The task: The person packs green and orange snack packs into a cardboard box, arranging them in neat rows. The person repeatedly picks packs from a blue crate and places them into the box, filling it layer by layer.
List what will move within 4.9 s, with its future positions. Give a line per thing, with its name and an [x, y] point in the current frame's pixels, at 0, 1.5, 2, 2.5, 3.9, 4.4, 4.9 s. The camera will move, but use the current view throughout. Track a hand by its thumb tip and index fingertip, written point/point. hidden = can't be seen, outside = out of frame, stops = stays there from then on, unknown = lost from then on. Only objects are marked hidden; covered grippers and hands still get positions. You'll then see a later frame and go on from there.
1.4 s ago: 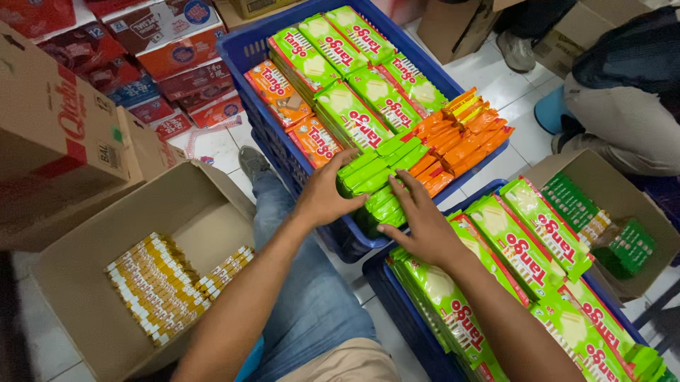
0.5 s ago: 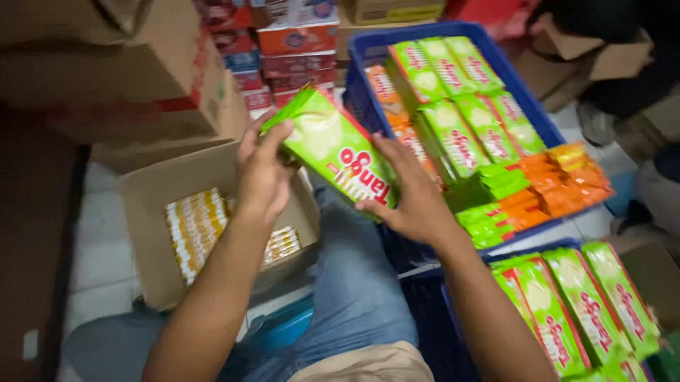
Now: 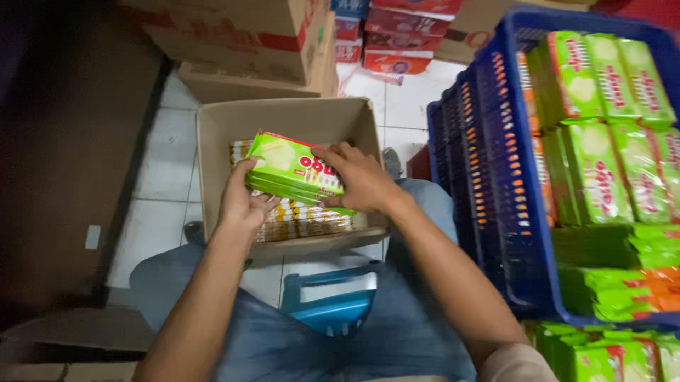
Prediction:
bunch of green Tango wafer packs: [295, 170] [297, 150] [312, 149] [305, 148] [299, 149] [309, 144] [316, 138]
left hand: [256, 160]/[254, 169] [300, 169]/[286, 176] [320, 179]/[297, 170] [326, 168]/[295, 157] [313, 173]/[286, 162] [312, 178]/[285, 147] [294, 155]/[275, 147]
right hand: [326, 213]/[315, 158] [311, 144]/[324, 150] [317, 150]/[323, 149] [317, 160]/[314, 145] [326, 151]/[323, 140] [314, 144]/[331, 146] [324, 134]/[334, 146]

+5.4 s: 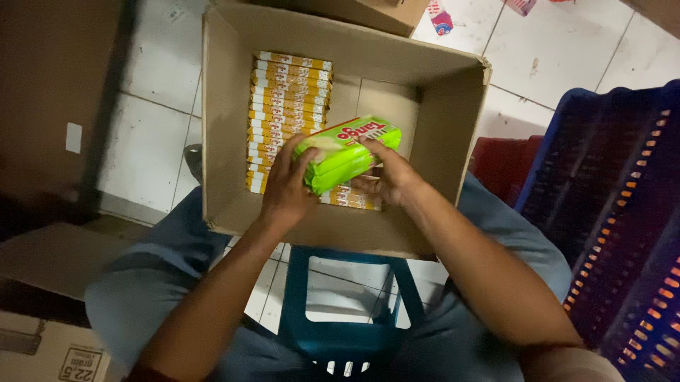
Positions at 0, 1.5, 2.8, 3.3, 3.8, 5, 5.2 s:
bunch of green Tango wafer packs: [347, 152] [348, 153] [363, 162] [364, 161] [365, 157] [351, 151] [355, 149]
left hand: [313, 193]/[316, 155] [334, 248]/[319, 246] [361, 164]/[359, 149] [361, 165]/[360, 147] [356, 166]/[355, 143] [330, 242]/[351, 237] [333, 234]/[351, 230]
right hand: [360, 143]/[367, 157] [359, 165]/[351, 146] [389, 203]/[390, 199] [380, 218]/[373, 213] [399, 158]/[394, 153] [367, 142]/[374, 134] [340, 143]/[339, 138]

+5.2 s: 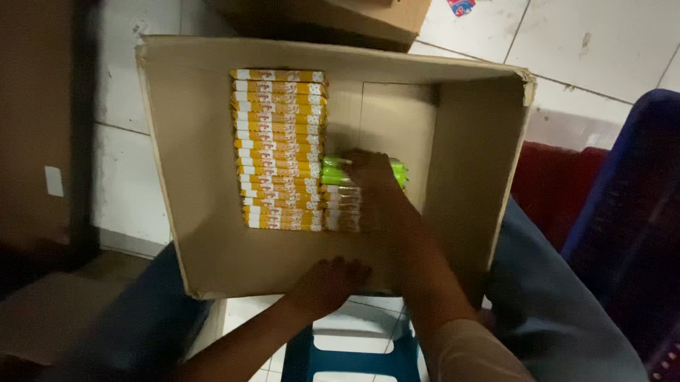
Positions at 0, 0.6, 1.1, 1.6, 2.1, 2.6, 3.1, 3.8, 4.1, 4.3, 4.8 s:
bunch of green Tango wafer packs: [363, 172] [365, 176] [371, 186] stops
left hand: [345, 285]/[366, 278] [347, 289]/[369, 277] [354, 290]/[354, 287] [340, 298]/[347, 276] outside outside outside outside unknown
right hand: [345, 169]/[344, 159] [345, 176]/[338, 162] [346, 206]/[341, 173] [376, 254]/[373, 235] outside outside outside unknown

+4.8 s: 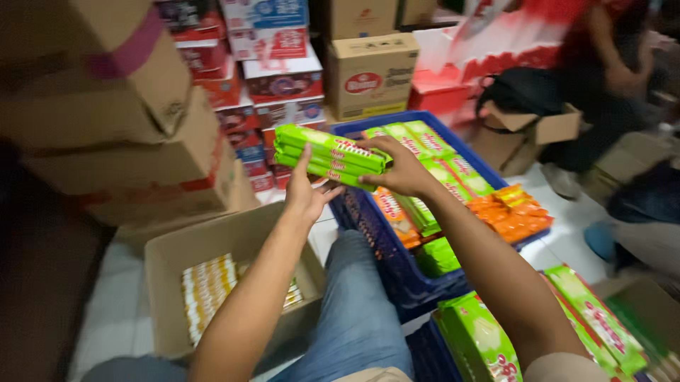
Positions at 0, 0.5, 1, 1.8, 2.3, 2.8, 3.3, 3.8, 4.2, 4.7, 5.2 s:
bunch of green Tango wafer packs: [331, 156] [276, 171] [256, 197] [250, 237] [238, 215] [244, 222] [257, 231] [265, 255] [262, 254] [256, 251] [256, 248]
left hand: [311, 144]/[319, 162] [267, 216]/[250, 188] [257, 248]/[242, 213] [244, 270]/[237, 234] [252, 244]/[236, 238] [236, 250]/[234, 228] [255, 261]/[254, 240] [266, 286]/[264, 271] [280, 284]/[275, 269] [295, 281]/[291, 269] [307, 295]/[303, 294]
right hand: [363, 185]/[359, 150] [310, 189]/[306, 171] [291, 208]/[287, 196] [269, 233]/[260, 218] [237, 231]/[257, 225] [249, 250]/[257, 233] [267, 229]/[266, 221] [280, 230]/[276, 222] stops

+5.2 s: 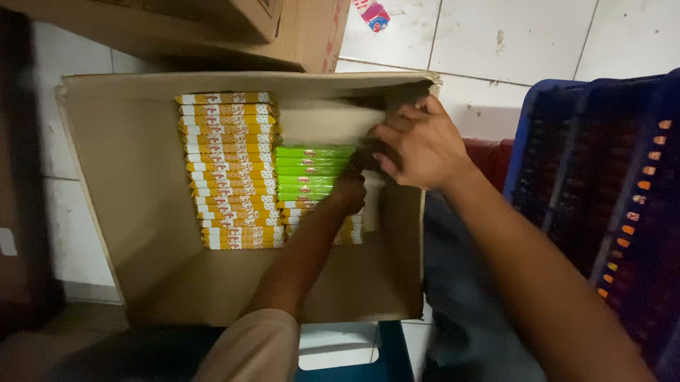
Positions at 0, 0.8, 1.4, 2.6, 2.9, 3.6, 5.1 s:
bunch of green Tango wafer packs: [316, 162] [316, 162] [316, 162] [321, 164] [322, 168] [330, 254] [330, 254]
left hand: [369, 208]/[363, 197] [375, 213]/[371, 208] [368, 230]/[376, 216] [322, 163]/[316, 152] [327, 167]/[318, 147] [390, 356]/[393, 317] outside
right hand: [379, 161]/[385, 144] [373, 161]/[378, 142] [397, 163]/[399, 148] [395, 164]/[396, 149] [396, 170]/[397, 150] [428, 368]/[413, 323] outside

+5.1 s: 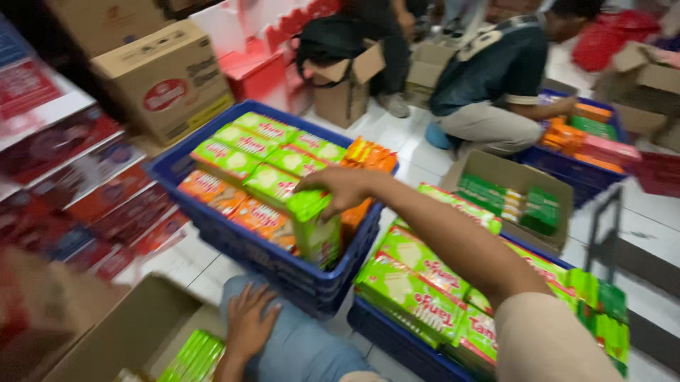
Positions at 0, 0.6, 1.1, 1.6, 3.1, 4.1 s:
bunch of green Tango wafer packs: [317, 225] [173, 271] [102, 339] outside [131, 378] [136, 342]
left hand: [280, 311]/[279, 297] [201, 343]/[123, 298] outside/[64, 367] outside outside [149, 360]/[127, 343]
right hand: [324, 228]/[297, 196] [218, 246]/[166, 205] [157, 305]/[144, 262] [199, 309]/[196, 297] [144, 351]/[88, 350] [148, 316]/[129, 305]

